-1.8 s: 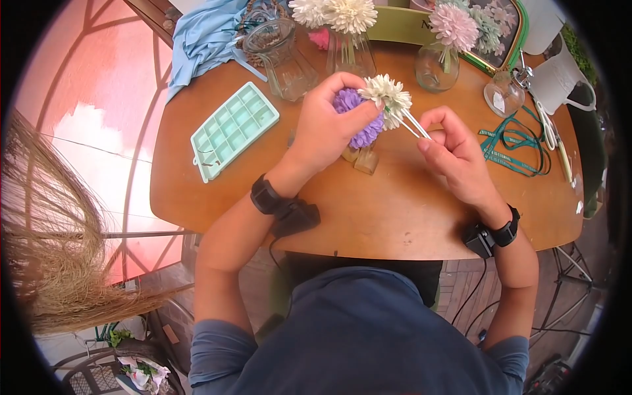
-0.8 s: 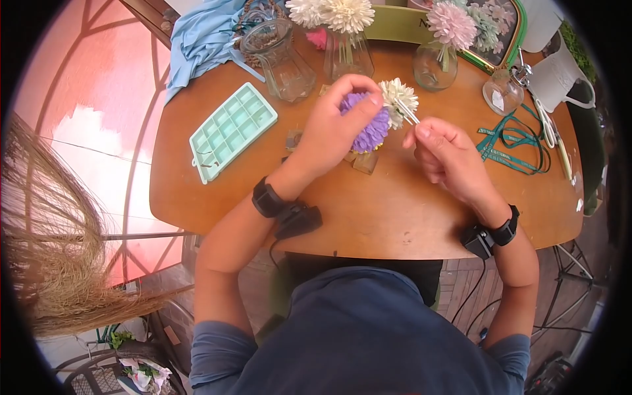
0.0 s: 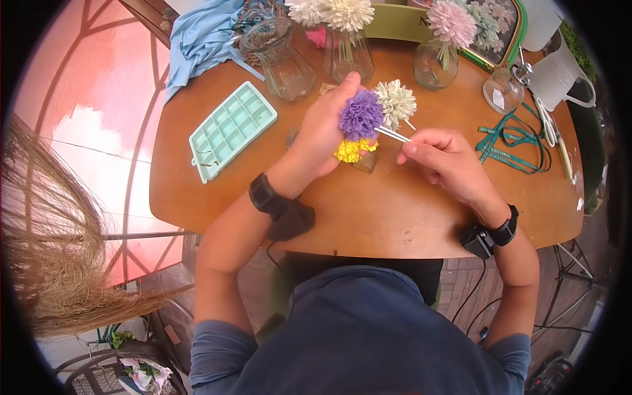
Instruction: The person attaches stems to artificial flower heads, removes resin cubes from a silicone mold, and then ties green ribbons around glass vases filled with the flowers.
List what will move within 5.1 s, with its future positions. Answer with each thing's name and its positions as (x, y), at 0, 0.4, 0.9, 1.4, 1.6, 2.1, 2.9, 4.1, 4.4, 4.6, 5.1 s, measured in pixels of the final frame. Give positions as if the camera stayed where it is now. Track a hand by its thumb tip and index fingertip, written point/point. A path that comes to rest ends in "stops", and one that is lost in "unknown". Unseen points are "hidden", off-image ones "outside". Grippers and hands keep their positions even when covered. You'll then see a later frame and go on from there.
bunch of yellow, purple and white artificial flowers: (369, 118) (373, 120) (384, 122) (381, 120) (391, 103) (390, 103) (425, 77) (413, 81) (416, 77) (417, 77) (409, 84)
left hand: (350, 75)/(371, 100) (356, 77)/(375, 101) (378, 96)/(378, 110) (364, 82)/(381, 97) (351, 74)/(378, 94) (354, 76)/(388, 90) (381, 94)/(398, 104) (370, 85)/(383, 92) (375, 87)/(378, 90) (375, 89)/(377, 90) (390, 103)/(386, 97)
right hand: (408, 141)/(399, 158) (404, 144)/(397, 161) (403, 141)/(395, 156) (397, 161)/(394, 162) (413, 135)/(409, 139) (400, 149)/(400, 146) (436, 111)/(434, 111) (419, 126)/(421, 127) (423, 120)/(425, 122) (424, 118)/(426, 120) (419, 122)/(418, 130)

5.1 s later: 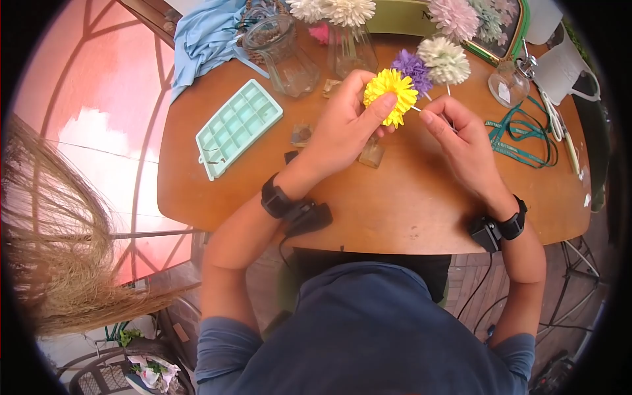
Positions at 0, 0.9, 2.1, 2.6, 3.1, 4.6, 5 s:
bunch of yellow, purple and white artificial flowers: (413, 77) (283, 13) (258, 39) stops
mint green silicone mold: (239, 128) (239, 128) (240, 134) (357, 205) (402, 181) stops
pale amber resin cube: (371, 155) (371, 155) (371, 155) (413, 115) (445, 141) (443, 152) (442, 153)
resin cube with black bead: hidden (369, 130) (369, 130) (369, 130) hidden (401, 122) (416, 147)
left hand: (394, 96)/(390, 91) (304, 14)/(293, 3) (246, 155)/(236, 108) (344, 248)/(369, 185) (395, 166)/(396, 119) (401, 144)/(401, 108) (417, 162)/(421, 130)
right hand: (424, 116)/(424, 123) (424, 148)/(405, 129) (381, 176)/(391, 147) (410, 124)/(403, 105) (449, 156)/(458, 140) (450, 147)/(449, 140) (424, 170)/(420, 136)

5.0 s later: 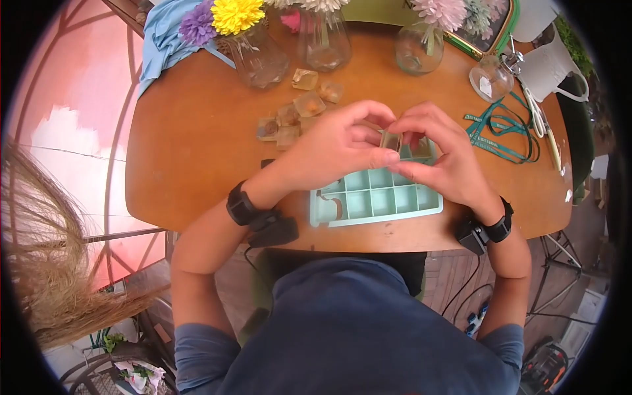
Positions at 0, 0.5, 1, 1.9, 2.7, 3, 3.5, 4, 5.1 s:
resin cube with black bead: (391, 142) (404, 137) (399, 145) (415, 147) stops
resin cube with copper bead: hidden (311, 107) (340, 96) (379, 145) (383, 146) (381, 145) (376, 144) stops
plain yellowish resin cube: hidden hidden hidden (310, 106) (350, 142) (352, 149) stops
left hand: (392, 158)/(397, 123) (318, 111)/(315, 84) (341, 102)/(343, 80) (313, 120)/(319, 89) (346, 152)/(361, 124) (350, 164)/(362, 136) (352, 165)/(359, 135) (352, 170)/(359, 136) (350, 155)/(353, 138)
right hand: (399, 166)/(396, 130) (412, 153)/(404, 126) (407, 157)/(398, 133) (390, 162)/(379, 136) (386, 163)/(378, 133) (392, 162)/(382, 133) (387, 159)/(380, 133) (384, 161)/(380, 146) (385, 161)/(381, 146)

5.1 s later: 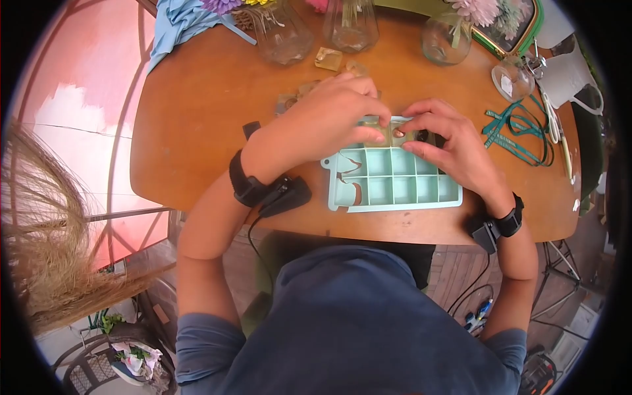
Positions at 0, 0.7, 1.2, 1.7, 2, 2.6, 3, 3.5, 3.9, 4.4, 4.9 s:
resin cube with copper bead: (402, 133) (405, 137) (418, 131) stops
plain yellowish resin cube: (376, 133) (395, 126) stops
resin cube with orange shell: hidden (368, 102) (386, 104) (396, 153) (393, 155) stops
resin cube with brown shell: (357, 70) (357, 70) (357, 70) (357, 70) (357, 70) (357, 70) (357, 70) (357, 70) (361, 79) (423, 117) (426, 152)
left hand: (377, 139)/(380, 121) (361, 113)/(373, 92) (381, 129)/(399, 100) (387, 166)/(393, 151) (384, 169)/(392, 151) (394, 174)/(401, 150) (392, 163)/(393, 143) (362, 88)/(360, 64) (364, 87)/(359, 72) (416, 141)/(415, 100) (339, 95)/(341, 69)
right hand: (411, 147)/(408, 132) (417, 155)/(412, 130) (429, 148)/(422, 115) (429, 149)/(424, 119) (429, 149)/(423, 119) (428, 148)/(422, 118) (429, 150)/(422, 121) (428, 148)/(423, 120) (428, 147)/(421, 118) (426, 137)/(427, 101) (430, 168)/(425, 136)

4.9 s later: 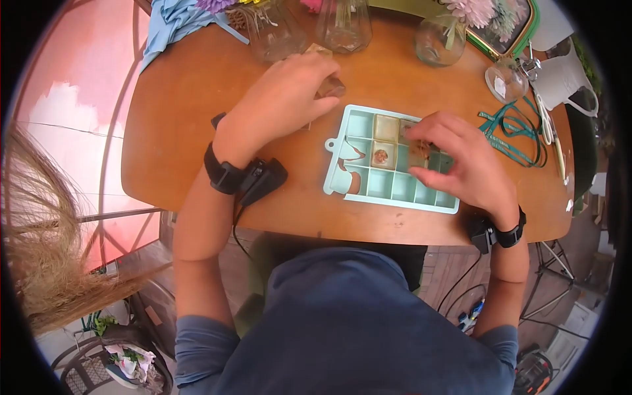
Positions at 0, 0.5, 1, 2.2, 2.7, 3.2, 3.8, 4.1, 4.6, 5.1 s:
resin cube with brown shell: (418, 153) (412, 158) stops
resin cube with red beads: (331, 88) (341, 83) (387, 101) (432, 158) (430, 162) stops
amber resin cube: (318, 50) (318, 50) (318, 50) hidden hidden (327, 71) (419, 131) (430, 135) (448, 162) (464, 169)
left hand: (331, 95)/(333, 69) (340, 92)/(347, 61) (377, 117)/(383, 74) (337, 84)/(338, 57) (333, 84)/(338, 64) (322, 84)/(332, 66) (403, 141)/(422, 92) (402, 149)/(430, 118) (316, 110)/(326, 75) (312, 102)/(311, 85)
right hand: (422, 169)/(417, 137) (413, 177)/(409, 146) (416, 166)/(413, 149) (443, 179)/(433, 145) (436, 173)/(431, 152) (438, 165)/(433, 147) (429, 166)/(423, 122) (435, 153)/(442, 135) (455, 181)/(438, 143) (459, 188)/(460, 157)

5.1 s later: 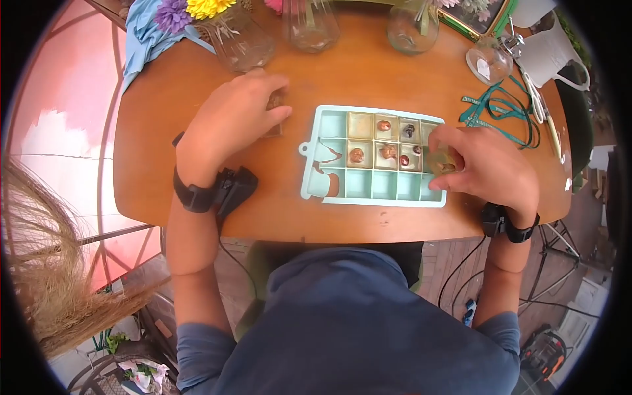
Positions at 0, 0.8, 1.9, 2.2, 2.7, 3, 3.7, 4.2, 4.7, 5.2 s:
resin cube with speckled shell: (275, 100) (368, 182) (384, 185) stops
clear amber resin cube: (274, 129) (274, 129) (274, 129) (268, 121) (270, 119) (274, 115) (385, 182) (409, 164) (413, 189) (409, 184)
resin cube with gray shell: (246, 118) (246, 118) (246, 118) (246, 118) (246, 118) (246, 118) (246, 118) (254, 130) (357, 184) (358, 183)
left hand: (281, 108)/(279, 90) (365, 190)/(395, 173) (264, 129)/(274, 87) (259, 130)/(267, 105) (267, 130)/(274, 108) (268, 124)/(277, 100) (374, 201)/(371, 173) (254, 140)/(256, 116) (356, 201)/(372, 174) (355, 206)/(364, 178)
right hand: (443, 181)/(442, 148) (436, 179)/(443, 153) (395, 201)/(381, 169) (391, 203)/(377, 174) (398, 200)/(383, 174) (395, 201)/(376, 169) (392, 188)/(375, 163) (414, 181)/(395, 154) (419, 204)/(404, 174) (415, 206)/(410, 174)

